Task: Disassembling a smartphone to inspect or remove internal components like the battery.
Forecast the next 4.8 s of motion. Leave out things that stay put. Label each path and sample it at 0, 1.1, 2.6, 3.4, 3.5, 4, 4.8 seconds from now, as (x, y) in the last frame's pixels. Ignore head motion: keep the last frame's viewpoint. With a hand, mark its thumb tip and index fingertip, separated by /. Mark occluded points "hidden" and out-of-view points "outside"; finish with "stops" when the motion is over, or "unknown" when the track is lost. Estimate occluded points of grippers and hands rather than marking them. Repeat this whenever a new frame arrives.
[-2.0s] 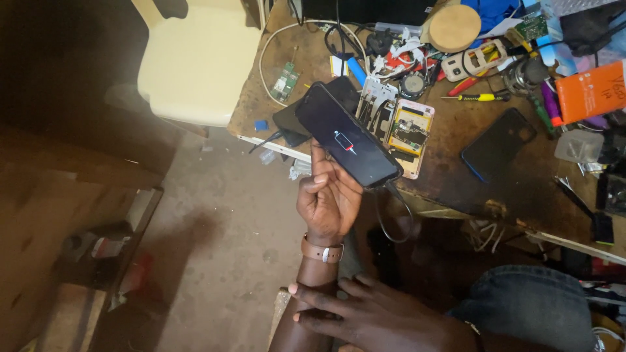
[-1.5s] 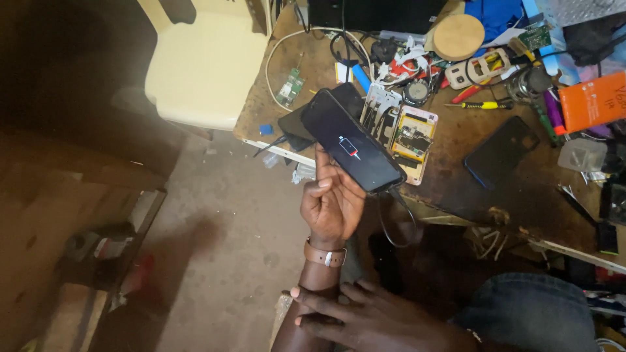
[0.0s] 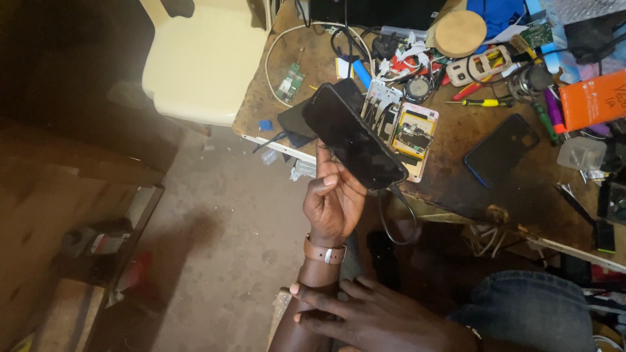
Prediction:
black Infinix smartphone: (354, 137) (356, 139) (365, 157) (363, 155) (363, 156) (363, 155) (355, 140)
left hand: (334, 178)/(325, 132) (355, 174)/(328, 131) (371, 173)/(352, 124) (370, 172)/(353, 126) (371, 172)/(353, 127) (370, 170)/(354, 126) (357, 171)/(326, 132)
right hand: (337, 348)/(299, 319) (337, 351)/(298, 319) (380, 150)/(377, 144) (381, 147)/(377, 144) (381, 145)/(376, 143) (381, 144)/(377, 140) (505, 78)/(495, 72)

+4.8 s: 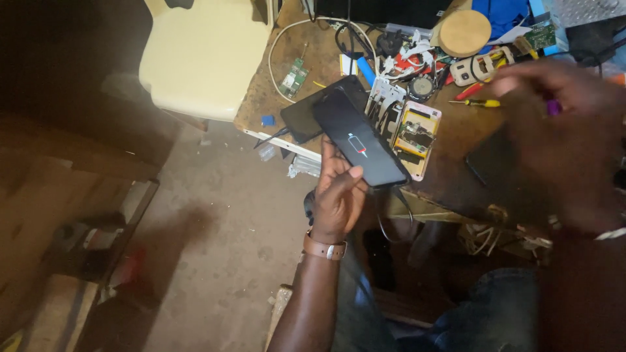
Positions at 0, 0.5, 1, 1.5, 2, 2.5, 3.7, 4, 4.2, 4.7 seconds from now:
black Infinix smartphone: (358, 139) (359, 140) (356, 138) (354, 137) (356, 137) (358, 138) (357, 136) (354, 136) (348, 135) (346, 132)
left hand: (360, 171)/(328, 131) (358, 171)/(331, 129) (354, 169)/(331, 126) (353, 169)/(330, 123) (355, 168)/(332, 121) (354, 169)/(329, 128) (354, 168)/(332, 122) (350, 167)/(326, 126) (345, 166)/(322, 125) (344, 165)/(317, 130)
right hand: (510, 80)/(500, 75) (561, 138)/(557, 146) (554, 138)/(560, 150) (544, 132)/(551, 146) (544, 132)/(548, 143) (543, 132)/(545, 144) (540, 131)/(542, 142) (550, 135)/(561, 149) (536, 142)/(553, 162) (520, 135)/(530, 158)

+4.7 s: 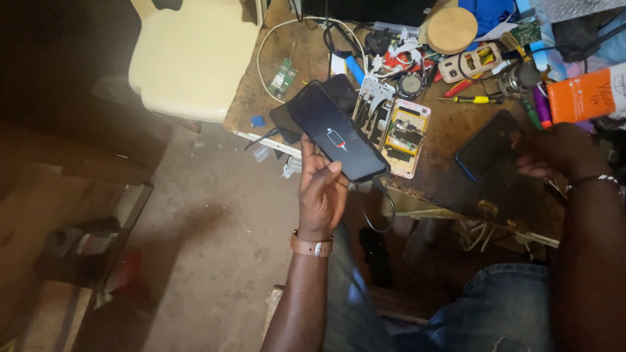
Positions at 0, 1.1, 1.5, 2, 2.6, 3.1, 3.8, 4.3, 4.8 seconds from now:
black Infinix smartphone: (337, 131) (343, 145) (351, 154) stops
left hand: (335, 164)/(308, 129) (369, 173)/(325, 122) (376, 177)/(335, 121) (378, 177)/(345, 124) (381, 175)/(349, 129) stops
right hand: (511, 130)/(521, 153) (477, 95)/(472, 96) (368, 145)/(364, 145) (368, 148)/(367, 149) (374, 147)/(370, 145) stops

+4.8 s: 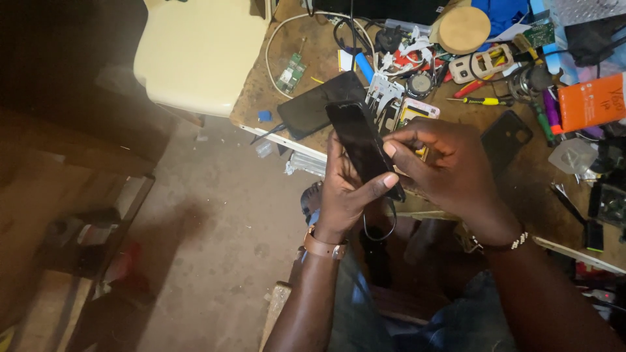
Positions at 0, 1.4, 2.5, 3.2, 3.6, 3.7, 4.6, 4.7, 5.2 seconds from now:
black Infinix smartphone: (365, 151) (318, 137) (350, 146) (350, 149) (347, 141) (343, 138) (304, 128) (303, 128) (292, 129)
left hand: (393, 174)/(361, 126) (339, 153)/(301, 114) (378, 171)/(335, 113) (378, 171)/(339, 110) (377, 163)/(326, 122) (373, 160)/(313, 128) (314, 138)/(276, 113) (316, 138)/(275, 112) (325, 136)/(270, 114)
right hand: (388, 146)/(386, 143) (372, 178)/(370, 168) (364, 139)/(361, 139) (364, 140)/(363, 141) (387, 147)/(379, 131) (432, 123)/(428, 111) (536, 102)/(535, 101) (536, 102)/(536, 101) (531, 102)/(535, 94)

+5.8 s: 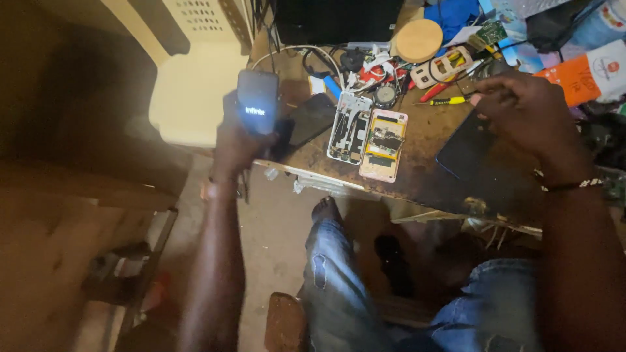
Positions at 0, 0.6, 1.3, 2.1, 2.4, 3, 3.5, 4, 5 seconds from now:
black Infinix smartphone: (257, 105) (280, 87) (283, 89) (277, 94) stops
black phone case with blue edge: (466, 146) (466, 146) (466, 146) (469, 147) (466, 148) (395, 128) (298, 130) (300, 125) (300, 125)
left hand: (273, 131)/(245, 98) (289, 111)/(275, 65) (290, 104)/(279, 71) (447, 171)/(442, 136) (458, 170)/(443, 128) (403, 160)/(365, 119) (308, 156)/(278, 124) (311, 156)/(291, 130) (337, 142)/(341, 152)
right hand: (475, 102)/(476, 91) (504, 121)/(522, 134) (495, 139)/(512, 133) (495, 153)/(496, 159) (499, 168)/(490, 151) (423, 120)/(421, 129) (447, 112)/(450, 126) (435, 121)/(442, 126) (406, 128)/(412, 126)

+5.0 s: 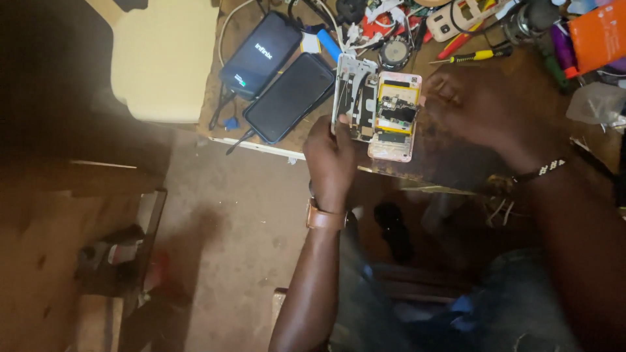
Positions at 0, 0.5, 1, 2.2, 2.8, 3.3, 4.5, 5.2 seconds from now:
white phone screen frame: (355, 98) (402, 91) (375, 121) (354, 123) (366, 110) stops
yellow and black screwdriver: (474, 56) (474, 56) (474, 56) (512, 52) (418, 170) (405, 176) (400, 175) (398, 177)
left hand: (341, 120)/(345, 131) (378, 141)/(373, 116) (334, 126)/(382, 97) (299, 133)/(367, 97) (330, 123)/(379, 88) (334, 123)/(386, 96) stops
right hand: (427, 98)/(433, 94) (415, 93)/(404, 81) (545, 60)/(554, 71) (527, 59)/(541, 102) (435, 193)/(432, 165) (420, 200)/(415, 175) (414, 196)/(413, 176) (412, 198)/(411, 182)

